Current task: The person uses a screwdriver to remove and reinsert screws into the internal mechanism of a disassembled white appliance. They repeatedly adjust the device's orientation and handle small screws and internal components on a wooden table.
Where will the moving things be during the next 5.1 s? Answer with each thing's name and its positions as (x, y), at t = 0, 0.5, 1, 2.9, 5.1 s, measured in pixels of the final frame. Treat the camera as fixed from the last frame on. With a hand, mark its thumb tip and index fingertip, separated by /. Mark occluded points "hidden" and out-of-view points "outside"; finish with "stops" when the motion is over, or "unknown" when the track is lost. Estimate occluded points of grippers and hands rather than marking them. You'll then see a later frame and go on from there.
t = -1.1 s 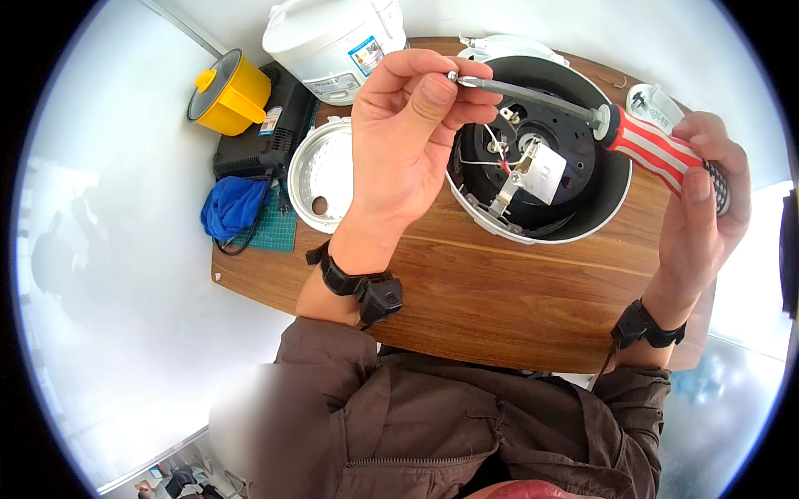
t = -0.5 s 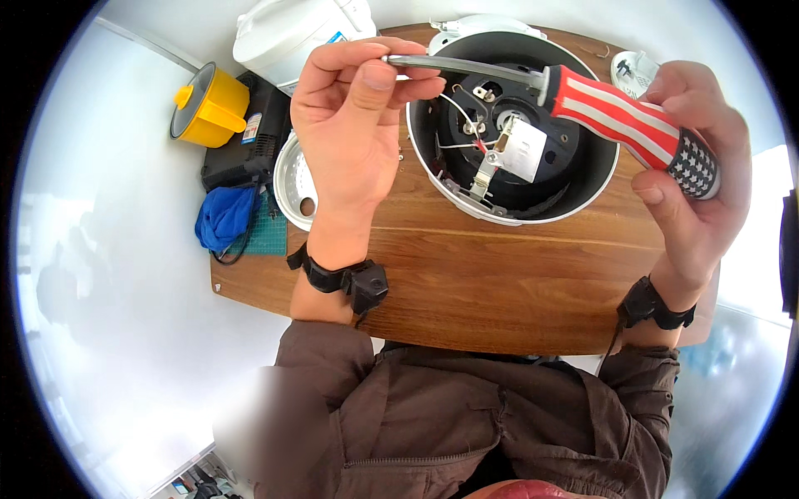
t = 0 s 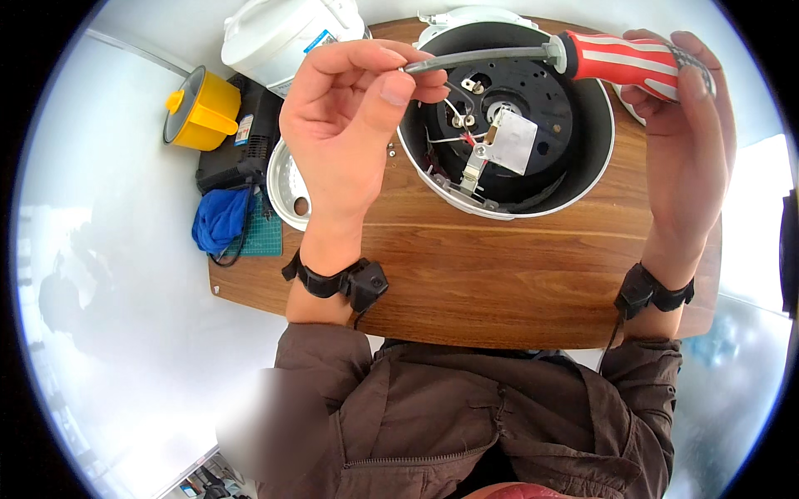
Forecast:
stars-and-stripes screwdriver: (568, 55) (565, 48) (596, 66) (615, 168) (579, 189)
small silver screw: (402, 70) (408, 61) (448, 92) (509, 207) (480, 192)
open rice cooker body with black interior: (506, 119) (506, 119) (504, 123) (487, 126) (482, 122)
left hand: (397, 85)/(388, 54) (424, 169)/(374, 80) (473, 217)/(447, 174) (498, 225)/(501, 190) (502, 220)/(481, 208)
right hand: (693, 70)/(663, 31) (678, 60)/(639, 29) (707, 79)/(674, 22) (686, 104)/(680, 48) (696, 271)/(744, 132)

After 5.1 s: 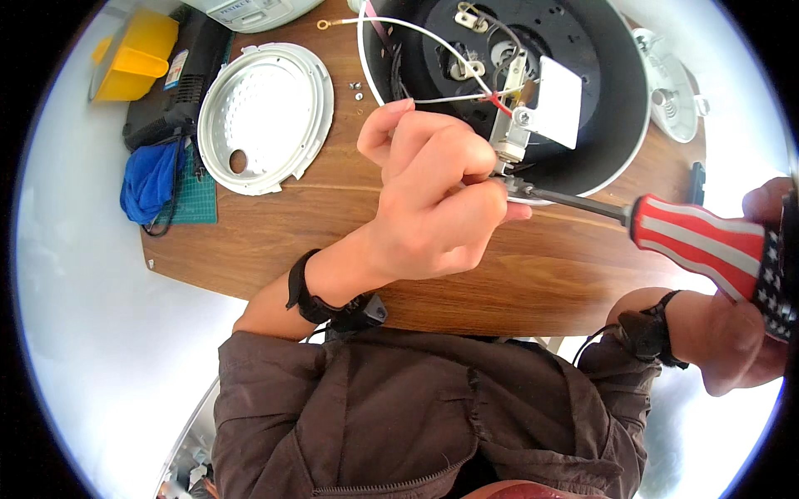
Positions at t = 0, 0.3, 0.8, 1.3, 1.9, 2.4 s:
stars-and-stripes screwdriver: (649, 222) (673, 270) (655, 284) (662, 276) (653, 299) (661, 285)
open rice cooker body with black interior: (503, 77) (513, 66) (509, 65) (511, 61) (508, 63) (515, 65)
left hand: (510, 209)/(495, 197) (522, 204)/(493, 205) (532, 205)/(500, 203) (527, 202)/(502, 197) stops

